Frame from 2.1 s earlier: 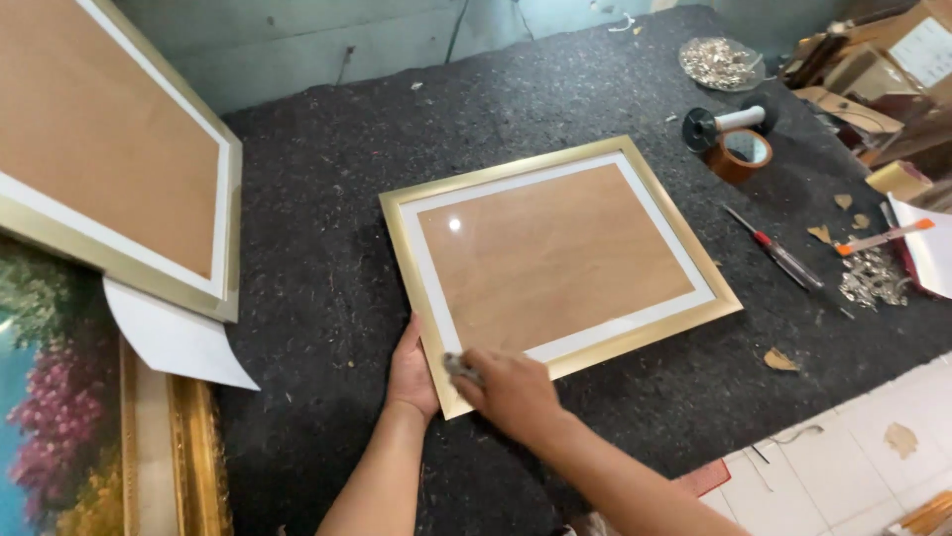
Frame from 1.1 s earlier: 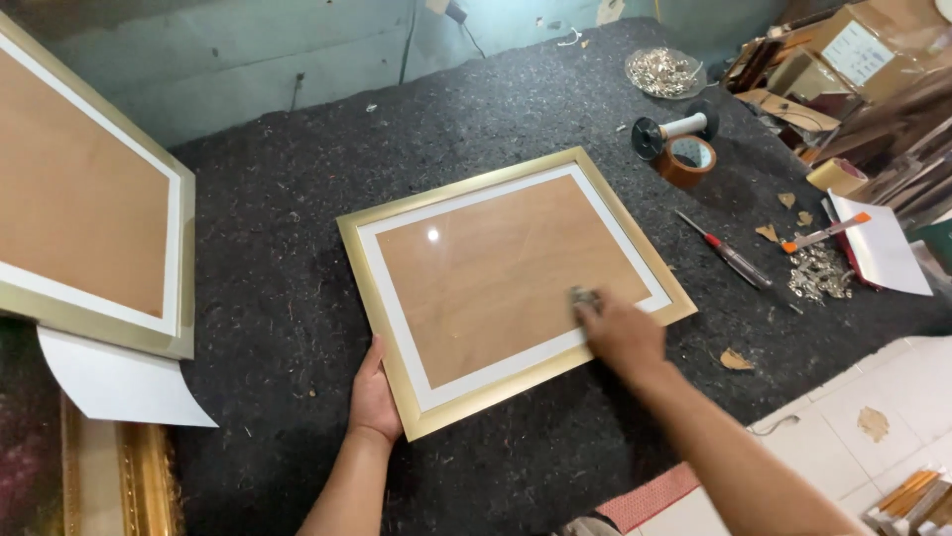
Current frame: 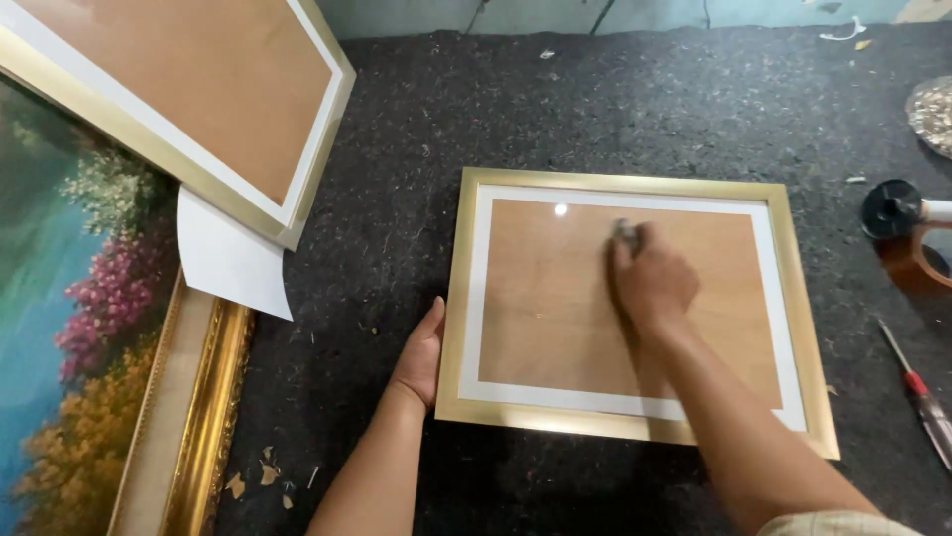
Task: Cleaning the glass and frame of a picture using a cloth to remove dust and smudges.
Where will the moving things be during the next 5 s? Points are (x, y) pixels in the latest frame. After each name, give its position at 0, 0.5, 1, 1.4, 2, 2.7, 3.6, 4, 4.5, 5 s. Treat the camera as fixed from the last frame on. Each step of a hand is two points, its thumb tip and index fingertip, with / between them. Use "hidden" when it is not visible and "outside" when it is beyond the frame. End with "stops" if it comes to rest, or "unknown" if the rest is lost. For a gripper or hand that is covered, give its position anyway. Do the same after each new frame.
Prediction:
gold picture frame with white mat: (628, 304) (637, 292) (636, 284) (633, 286) (622, 300) (615, 318) (609, 311) (614, 309) (623, 304) (627, 301)
small gray cloth: (626, 234) (576, 191) (498, 187) (435, 293) (444, 254) (696, 358) (569, 376) (711, 347) (454, 365) (618, 263)
left hand: (448, 301)/(483, 300) (432, 291)/(478, 290) (429, 293)/(472, 287) (423, 293)/(469, 283) (404, 291)/(469, 287) (429, 294)/(472, 287) (430, 296)/(467, 287) (436, 300)/(472, 289) (438, 306)/(468, 295) (445, 297)/(473, 286)
right hand: (614, 246)/(631, 245) (571, 202)/(586, 195) (497, 195)/(510, 182) (435, 310)/(441, 291) (442, 273)/(455, 262) (681, 362)/(698, 360) (566, 389)/(582, 383) (687, 358)/(706, 350) (469, 372)/(472, 356) (615, 274)/(622, 268)

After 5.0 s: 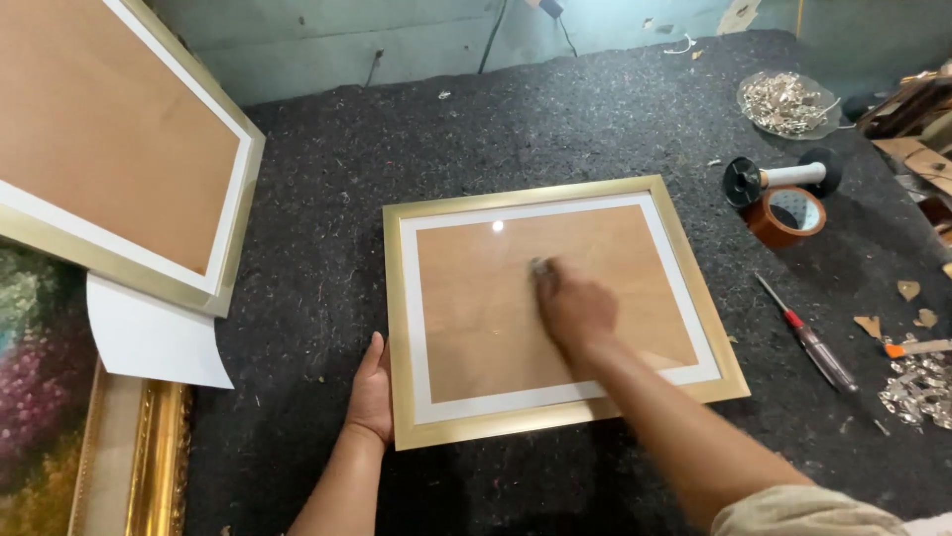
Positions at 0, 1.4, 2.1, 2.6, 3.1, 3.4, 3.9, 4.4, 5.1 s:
gold picture frame with white mat: (555, 302) (556, 302) (550, 294) (547, 298) (566, 287) (596, 273) (601, 283) (467, 252) (484, 257)
small gray cloth: (541, 270) (615, 187) (372, 334) (553, 250) (435, 244) (341, 22) (772, 126) (547, 57) (553, 61)
left hand: (386, 333)/(413, 318) (380, 331)/(431, 329) (366, 328)/(427, 328) (368, 328)/(423, 323) (389, 284)/(414, 310) (399, 275)/(411, 296) (406, 243)/(400, 263) (202, 271)/(242, 273) (213, 275)/(271, 306)
right hand: (540, 280)/(546, 274) (605, 182)/(618, 186) (369, 332)/(389, 334) (544, 253)/(554, 255) (445, 260)/(440, 237) (327, 18)/(358, 39) (783, 106)/(796, 153) (546, 42)/(591, 89) (537, 55)/(583, 117)

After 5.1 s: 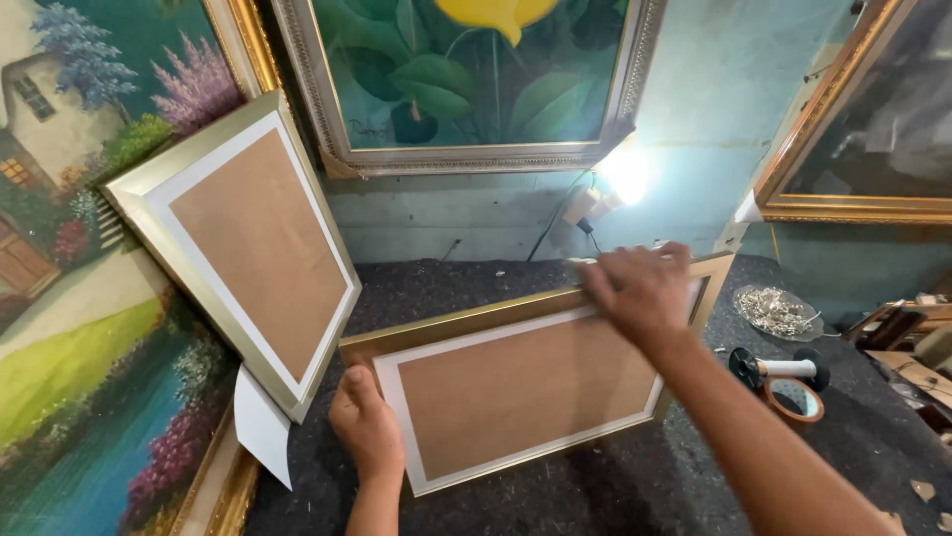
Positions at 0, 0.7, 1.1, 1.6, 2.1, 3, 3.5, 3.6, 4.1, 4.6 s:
gold picture frame with white mat: (533, 387) (553, 376) (540, 384) (553, 377) (538, 382) (556, 375) (535, 383) (538, 383) (551, 377) (557, 380)
small gray cloth: (586, 268) (325, 329) (621, 269) (432, 301) (519, 285) (322, 319) (680, 254) (674, 251) (305, 320) (687, 262)
left hand: (351, 371)/(375, 403) (335, 354)/(369, 341) (336, 350)/(370, 357) (341, 349)/(379, 346) (336, 348)/(358, 358) (328, 343)/(364, 348) (334, 343)/(370, 344) (335, 343)/(374, 343) (337, 339)/(376, 341) (362, 340)/(352, 338)
right hand: (577, 264)/(605, 301) (327, 337)/(345, 327) (622, 260)/(643, 293) (434, 303)/(459, 310) (512, 282)/(539, 297) (328, 319)/(355, 311) (684, 249)/(694, 263) (676, 252)/(684, 260) (309, 328)/(334, 315) (687, 259)/(702, 288)

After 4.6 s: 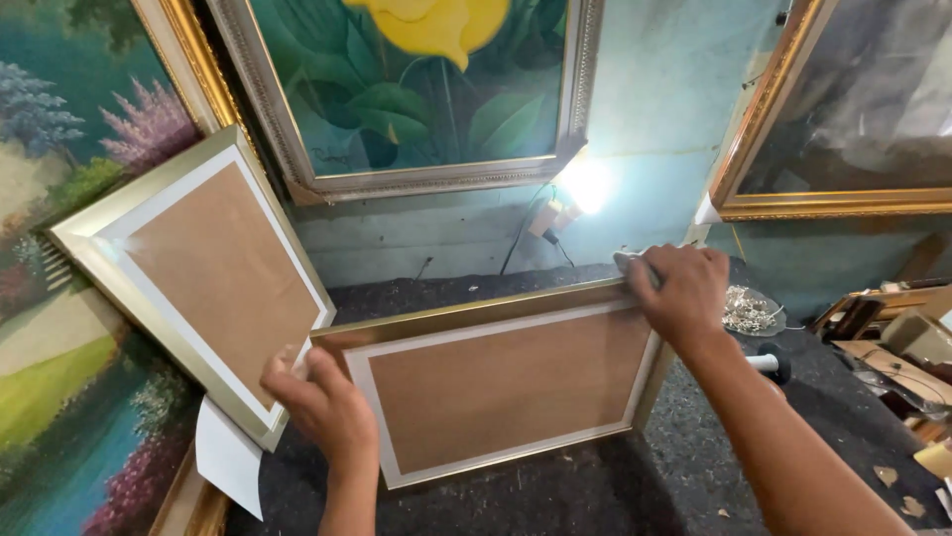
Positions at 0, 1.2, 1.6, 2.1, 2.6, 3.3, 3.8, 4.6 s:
gold picture frame with white mat: (506, 387) (564, 344) (462, 363) (418, 393) (419, 403) (426, 411) stops
small gray cloth: (628, 265) (641, 134) (289, 236) (303, 262) (296, 260) (421, 220) (169, 349) (453, 224)
left hand: (309, 360)/(303, 359) (503, 321)/(457, 354) (345, 359)/(341, 377) (327, 474)/(320, 469) (325, 481)/(320, 464) (182, 367)/(225, 354) (114, 395)/(189, 313) (202, 344)/(252, 363)
right hand: (626, 262)/(645, 289) (678, 109)/(672, 160) (273, 232)/(338, 253) (287, 254)/(334, 272) (289, 254)/(339, 276) (410, 215)/(436, 229) (171, 339)/(217, 324) (449, 202)/(470, 224)

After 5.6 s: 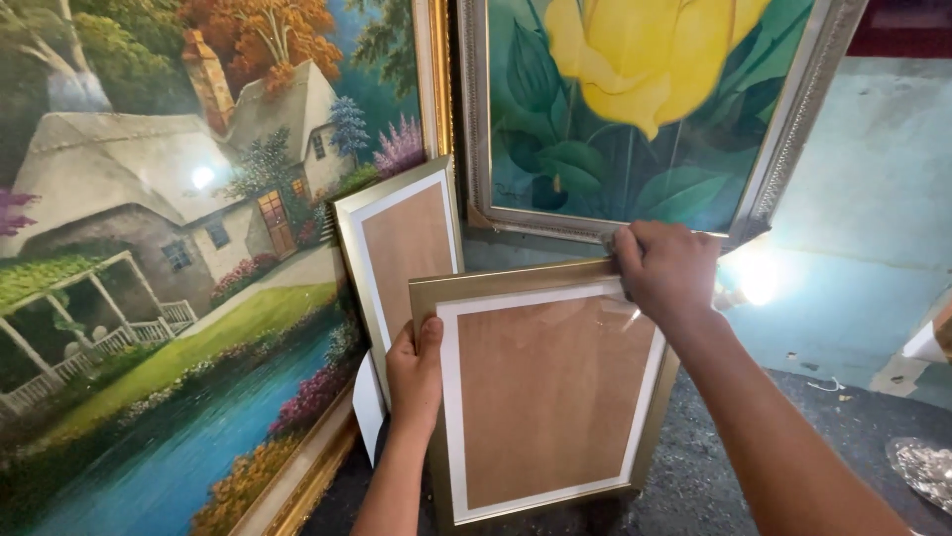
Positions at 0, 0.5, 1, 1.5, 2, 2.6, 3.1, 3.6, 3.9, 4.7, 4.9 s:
small gray cloth: (614, 250) (412, 268) (646, 242) (446, 264) (594, 251) (564, 251) (477, 273) (693, 238) (704, 245) (685, 238) (679, 241)
left hand: (433, 319)/(442, 330) (409, 294)/(436, 295) (447, 265)/(467, 263) (456, 286)/(464, 287) (458, 289)/(473, 290) (444, 276)/(456, 281) (430, 269)/(438, 279) (583, 288)/(570, 275) (664, 291)/(660, 279) (655, 284)/(635, 270) (566, 290)/(509, 275)
right hand: (616, 234)/(633, 259) (415, 271)/(438, 276) (654, 233)/(664, 258) (450, 273)/(472, 273) (588, 241)/(607, 263) (553, 240)/(569, 251) (483, 268)/(500, 269) (701, 235)/(703, 253) (722, 229)/(710, 253) (697, 229)/(697, 257) (684, 236)/(694, 256)

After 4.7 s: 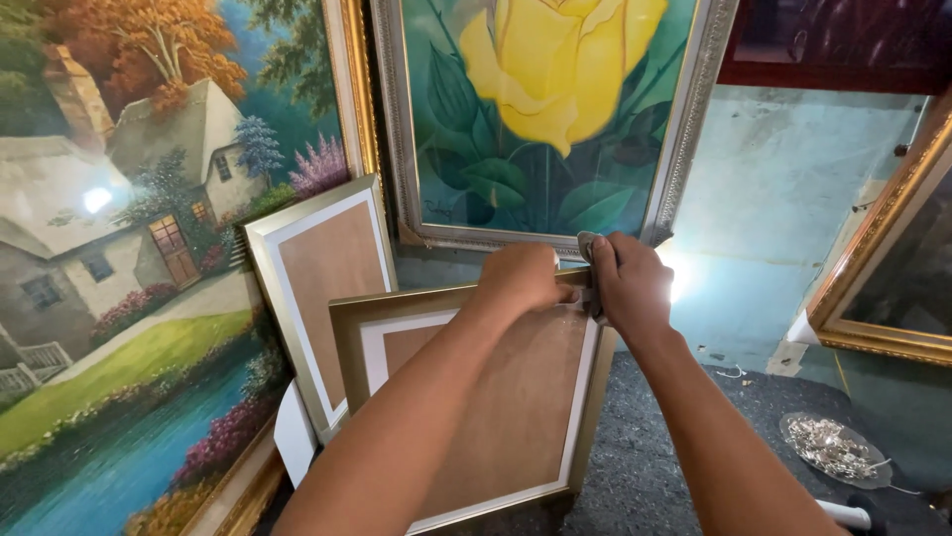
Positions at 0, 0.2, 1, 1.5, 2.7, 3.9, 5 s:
gold picture frame with white mat: (476, 417) (478, 411) (471, 421) (511, 393) (459, 444) (448, 444) (430, 441)
small gray cloth: (589, 253) (585, 256) (626, 281) (636, 319) (410, 357) (572, 321) (553, 322)
left hand: (561, 299)/(543, 286) (475, 310)/(421, 299) (440, 345)/(400, 306) (549, 323)/(507, 329) (282, 396)/(301, 381) (283, 396)/(309, 385) (254, 375)/(279, 378)
right hand: (599, 245)/(602, 270) (587, 251)/(600, 270) (630, 253)/(629, 279) (680, 253)/(656, 298) (406, 358)/(420, 365) (568, 332)/(573, 331) (554, 323)/(565, 331)

